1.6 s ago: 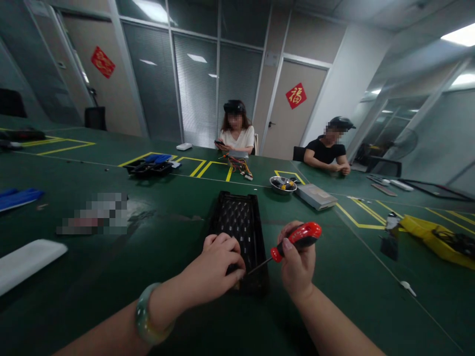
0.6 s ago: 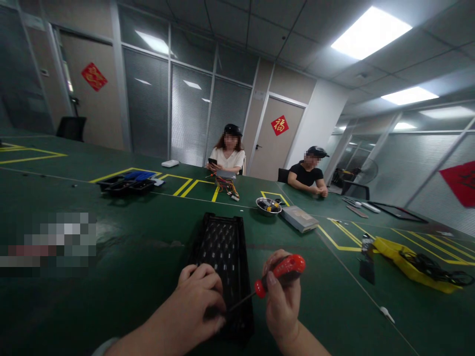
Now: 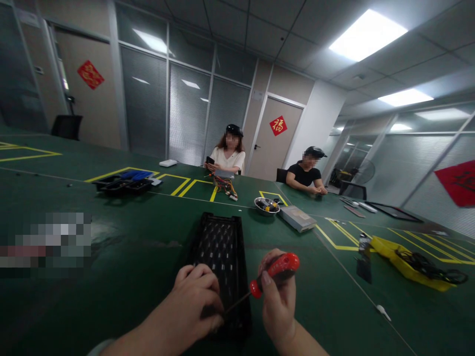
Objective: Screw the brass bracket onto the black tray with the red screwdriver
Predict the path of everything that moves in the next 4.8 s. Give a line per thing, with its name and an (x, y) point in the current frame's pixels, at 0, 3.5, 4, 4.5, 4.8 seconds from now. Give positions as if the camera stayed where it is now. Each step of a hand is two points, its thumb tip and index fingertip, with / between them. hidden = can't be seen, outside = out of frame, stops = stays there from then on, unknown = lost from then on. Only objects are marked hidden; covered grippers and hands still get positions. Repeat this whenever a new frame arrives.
red and black screwdriver: (266, 280) hidden (248, 267) (250, 265) (252, 265)

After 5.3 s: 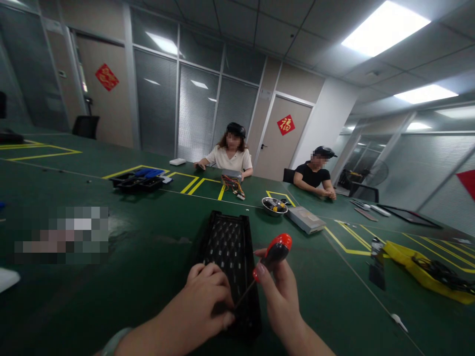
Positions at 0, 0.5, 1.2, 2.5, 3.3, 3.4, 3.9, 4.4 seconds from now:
red and black screwdriver: (268, 262) (269, 265) (269, 265) (288, 265) (246, 268) (245, 268) (237, 273) (234, 274)
left hand: (230, 319)/(232, 315) (230, 321)/(233, 313) (231, 320)/(234, 315) (230, 319)/(233, 316) (234, 285)/(235, 269) (230, 275)/(232, 263) (216, 252)/(222, 249) (211, 246)/(217, 246)
right hand: (261, 266)/(258, 256) (261, 269)/(260, 261) (262, 268)/(260, 261) (283, 260)/(288, 247) (247, 282)/(238, 253) (246, 283)/(236, 254) (244, 293)/(227, 261) (247, 295)/(223, 269)

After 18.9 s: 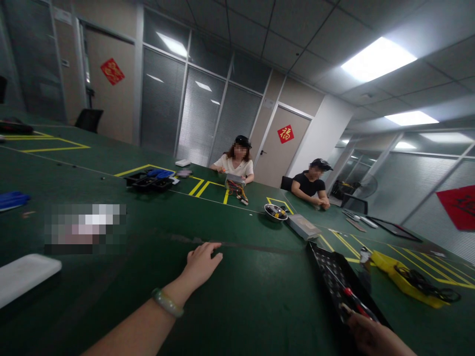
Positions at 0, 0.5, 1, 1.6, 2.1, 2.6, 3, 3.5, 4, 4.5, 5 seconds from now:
red and black screwdriver: (353, 297) (353, 297) (353, 297) (345, 291) (267, 268) (245, 259) (246, 260) (249, 261) (250, 261) (251, 258) (252, 255)
black plastic tray: (344, 297) (344, 297) (348, 296) (339, 293) (264, 278) (239, 271) (240, 271) (241, 273) (242, 272) (242, 268) (244, 268)
small brass bracket: (353, 314) (356, 319) (356, 319) (349, 314) (264, 291) (238, 281) (239, 284) (240, 285) (240, 285) (239, 280) (241, 279)
left hand: (220, 252)/(221, 245) (220, 253)/(221, 245) (221, 252)/(221, 245) (221, 252)/(221, 245) (222, 243)/(223, 240) (218, 237)/(218, 233) (219, 242)/(220, 235) (220, 249)/(219, 238) (219, 255)/(218, 237) (223, 254)/(221, 234) (225, 259)/(226, 239)
right hand: (363, 349)/(349, 336) (383, 311)/(381, 309) (368, 302)/(367, 309) (364, 302)/(358, 301) (282, 264)/(283, 279) (261, 257)/(260, 270) (263, 259)/(262, 272) (263, 261)/(264, 273) (265, 262)/(265, 274) (264, 258)/(263, 271) (265, 257)/(265, 270)

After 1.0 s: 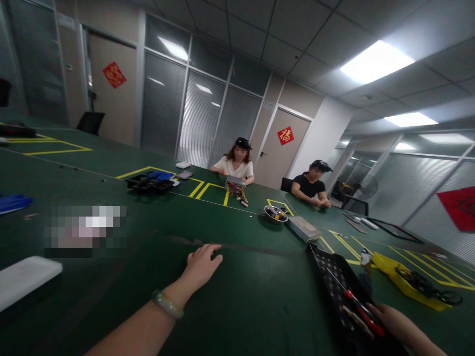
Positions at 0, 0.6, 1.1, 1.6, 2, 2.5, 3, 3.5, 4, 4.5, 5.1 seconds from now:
red and black screwdriver: (353, 300) (346, 293) (267, 270) (244, 261) (246, 262) (248, 264) (250, 264) (250, 260) stops
black plastic tray: (348, 299) (340, 295) (264, 280) (239, 273) (240, 274) (241, 275) (242, 274) (242, 270) (244, 270) stops
small brass bracket: (357, 321) (350, 316) (264, 293) (238, 283) (239, 286) (240, 288) (240, 288) (239, 282) (241, 282) stops
left hand: (220, 254)/(221, 247) (221, 254)/(221, 248) (222, 245)/(223, 242) (218, 239)/(218, 235) (219, 244)/(220, 237) (220, 251)/(219, 240) (218, 257)/(218, 239) (222, 256)/(221, 236) (225, 261)/(226, 241) (239, 283)/(238, 285) (236, 285)/(234, 287)
right hand: (369, 304)/(368, 312) (365, 304)/(359, 304) (282, 267)/(283, 281) (261, 259)/(260, 273) (263, 261)/(262, 274) (263, 263)/(264, 276) (265, 264)/(265, 276) (264, 260)/(263, 273) (265, 260)/(265, 272) (247, 287)/(248, 279) (246, 296)/(241, 286)

